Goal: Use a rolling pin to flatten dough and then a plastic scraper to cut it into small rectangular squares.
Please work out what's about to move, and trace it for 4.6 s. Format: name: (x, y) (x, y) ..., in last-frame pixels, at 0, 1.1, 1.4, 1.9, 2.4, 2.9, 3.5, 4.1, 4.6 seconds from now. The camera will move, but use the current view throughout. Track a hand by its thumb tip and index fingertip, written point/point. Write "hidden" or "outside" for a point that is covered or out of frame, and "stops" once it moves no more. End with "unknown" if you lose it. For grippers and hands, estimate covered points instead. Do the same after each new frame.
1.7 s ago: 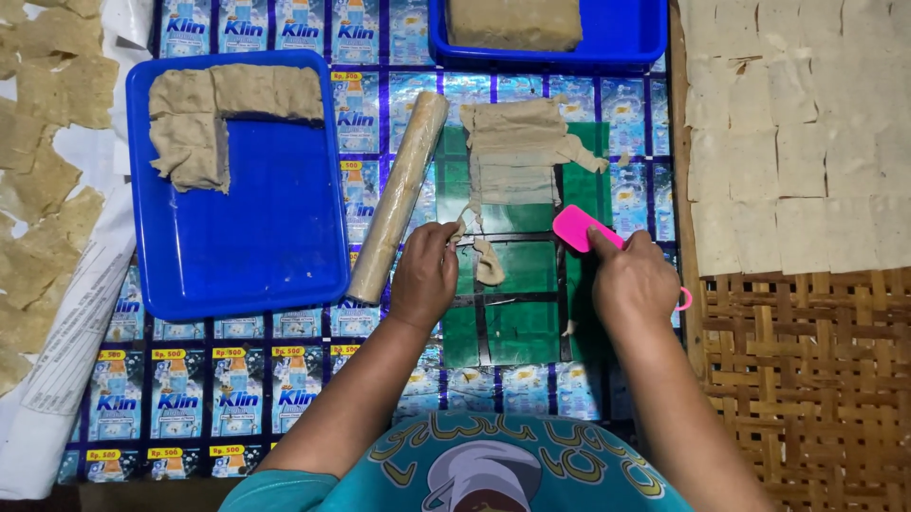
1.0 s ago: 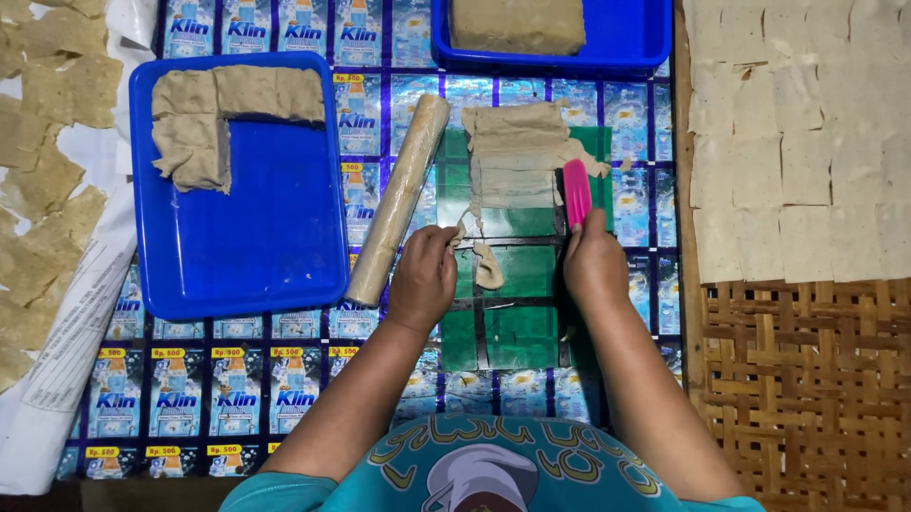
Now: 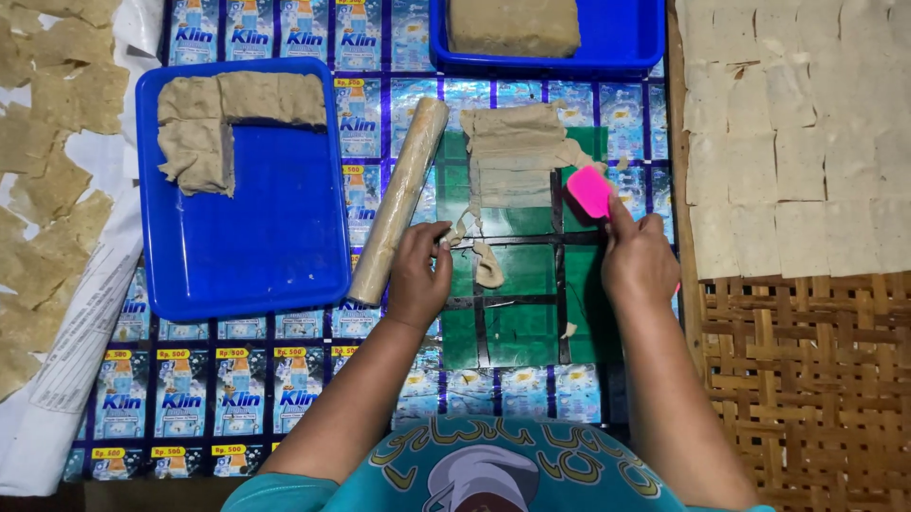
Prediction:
pink plastic scraper: (604, 208) (581, 203) (577, 195) (581, 209) (599, 217) stops
thin rectangular dough piece: (515, 186) (535, 183) (526, 170) (474, 176) (555, 228) (770, 335) outside outside outside
left hand: (444, 247)/(451, 226) (546, 216)/(534, 173) (532, 189)/(532, 175) (467, 151)/(459, 148) (536, 203)/(529, 197) (731, 279)/(694, 321) (778, 326)/(768, 318) (779, 326)/(767, 319) (786, 330)/(766, 320)
right hand: (612, 229)/(612, 204) (598, 213)/(583, 217) (574, 192)/(579, 202) (568, 246)/(576, 206) (632, 221)/(579, 213) (838, 330)/(790, 313) outside outside outside

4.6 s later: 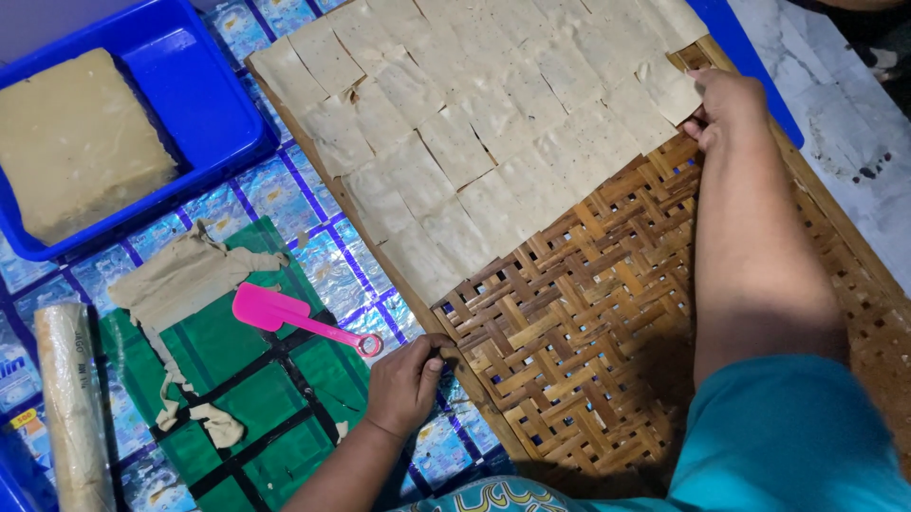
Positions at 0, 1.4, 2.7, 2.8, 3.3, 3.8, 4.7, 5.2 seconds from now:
pink plastic scraper: (299, 319) (301, 312) (180, 289) (196, 297) (295, 333) (215, 220) (237, 376) (162, 461)
plastic-wrapped rolling pin: (74, 420) (74, 420) (74, 420) (74, 420) (74, 420) (74, 420) (52, 400) (146, 345)
beige dough sheet: (181, 277) (181, 277) (141, 272) (132, 275) (142, 277) (143, 262) (79, 328) (79, 328)
small folded dough scrap: (219, 425) (207, 413) (168, 425) (178, 421) hidden hidden hidden hidden
left hand: (442, 355)/(444, 343) (206, 441)/(177, 408) (203, 440)/(143, 421) (199, 432)/(173, 411) (155, 293)/(130, 277) (104, 268)/(105, 250) (75, 380)/(3, 357) (150, 371)/(116, 326)
right hand: (707, 70)/(695, 74) (316, 345)/(322, 331) (218, 310)/(201, 293) (237, 322)/(220, 303) (345, 351)/(321, 338) (255, 237)/(247, 223) (302, 368)/(263, 368) (66, 342)/(81, 298)

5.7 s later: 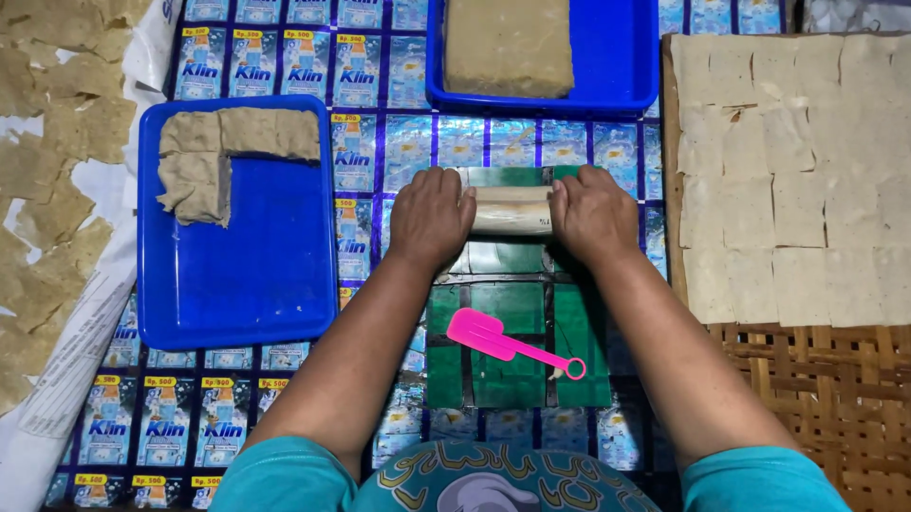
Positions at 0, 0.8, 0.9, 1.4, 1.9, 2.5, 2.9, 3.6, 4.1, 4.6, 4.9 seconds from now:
plastic-wrapped rolling pin: (510, 215) (505, 219) (503, 213) (500, 226) (495, 246) (494, 249) (488, 221) (481, 224) (488, 251) (504, 244) (516, 243)
left hand: (479, 193)/(454, 196) (446, 165)/(436, 171) (443, 157)/(431, 158) (437, 200)/(424, 154) (445, 226)/(432, 193) (449, 243)/(435, 210) (431, 176)/(412, 139) (416, 200)/(401, 156) (432, 258)/(417, 222) (455, 274)/(449, 236) (466, 263)/(461, 228)
right hand: (554, 185)/(569, 200) (555, 169)/(569, 148) (557, 156)/(568, 124) (533, 167)/(557, 125) (531, 217)/(557, 174) (529, 236)/(555, 191) (521, 159)/(543, 116) (514, 185)/(534, 144) (524, 248)/(539, 204) (554, 277)/(546, 233) (564, 271)/(569, 236)

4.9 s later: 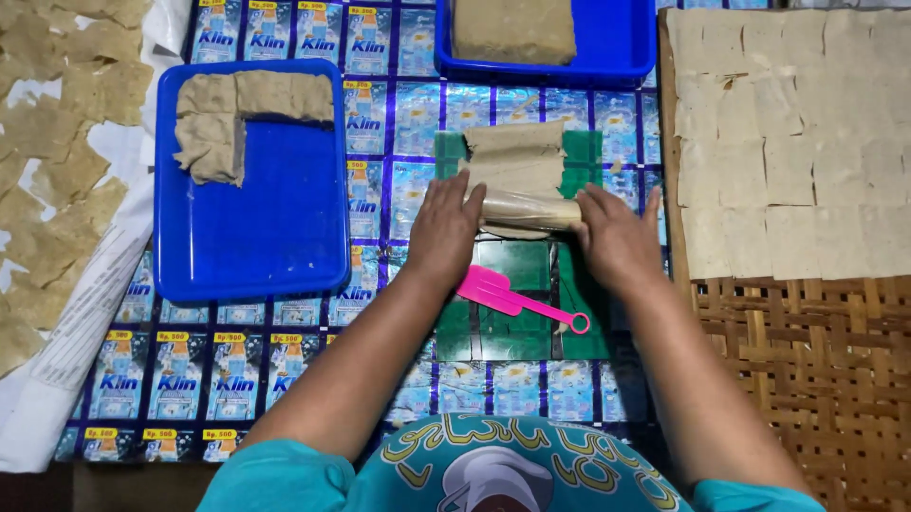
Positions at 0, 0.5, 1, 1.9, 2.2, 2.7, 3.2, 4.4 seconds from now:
plastic-wrapped rolling pin: (527, 210) (512, 196) (506, 172) (502, 178) (500, 161) (503, 187) (509, 207) (500, 146)
left hand: (483, 221)/(481, 187) (491, 194)/(466, 160) (466, 141)/(451, 102) (467, 164)/(452, 127) (456, 123)/(444, 91) (464, 181)/(456, 146) (471, 225)/(459, 182) (465, 107)/(438, 75)
right hand: (575, 229)/(579, 198) (546, 169)/(576, 135) (539, 117)/(556, 81) (539, 156)/(567, 120) (534, 112)/(551, 76) (535, 171)/(547, 134) (529, 223)/(558, 177) (524, 88)/(547, 48)

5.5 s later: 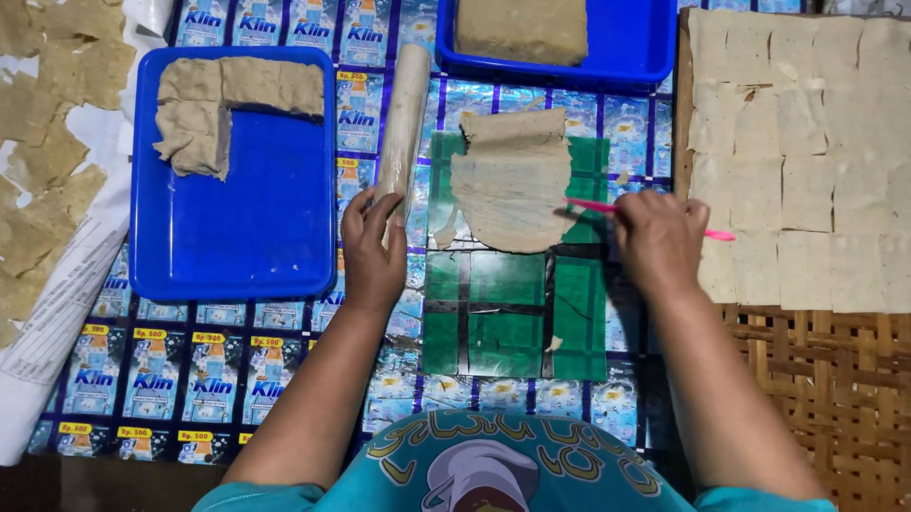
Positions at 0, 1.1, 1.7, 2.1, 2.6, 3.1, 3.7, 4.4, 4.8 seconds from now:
pink plastic scraper: (623, 213) (578, 169) (516, 165) (606, 192) (565, 254) (560, 241) (555, 196) (487, 233) (489, 199)
right hand: (613, 218)/(620, 214) (571, 173)/(580, 166) (508, 175)/(516, 167) (602, 200)/(614, 183) (555, 270)/(570, 275) (552, 256)/(565, 259) (546, 210)/(563, 210) (478, 253)/(493, 248) (481, 215)/(499, 207)

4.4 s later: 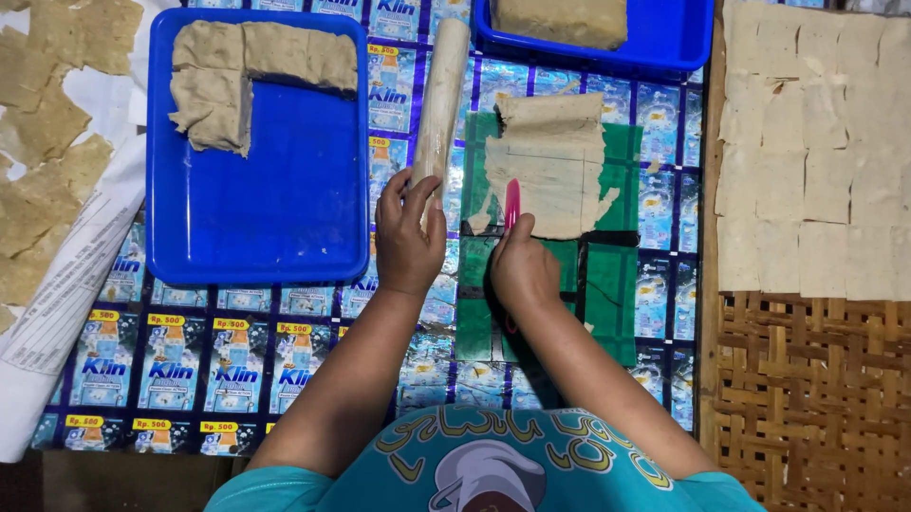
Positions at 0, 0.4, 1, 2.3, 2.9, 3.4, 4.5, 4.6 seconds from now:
pink plastic scraper: (511, 216) (514, 181) (564, 230) (585, 197) (596, 201) (616, 237) (609, 259) (621, 245)
left hand: (437, 203)/(440, 180) (437, 203)/(440, 180) (435, 206)/(440, 182) (431, 204)/(436, 180) (430, 206)/(435, 184) (428, 205)/(434, 182) (446, 216)/(435, 186) (470, 233)/(469, 205)
right hand: (507, 236)/(520, 232) (510, 197)/(526, 189) (576, 255)/(580, 243) (583, 203)/(592, 204) (607, 219)/(596, 199) (615, 252)/(598, 228) (632, 276)/(607, 259) (638, 266)/(631, 255)

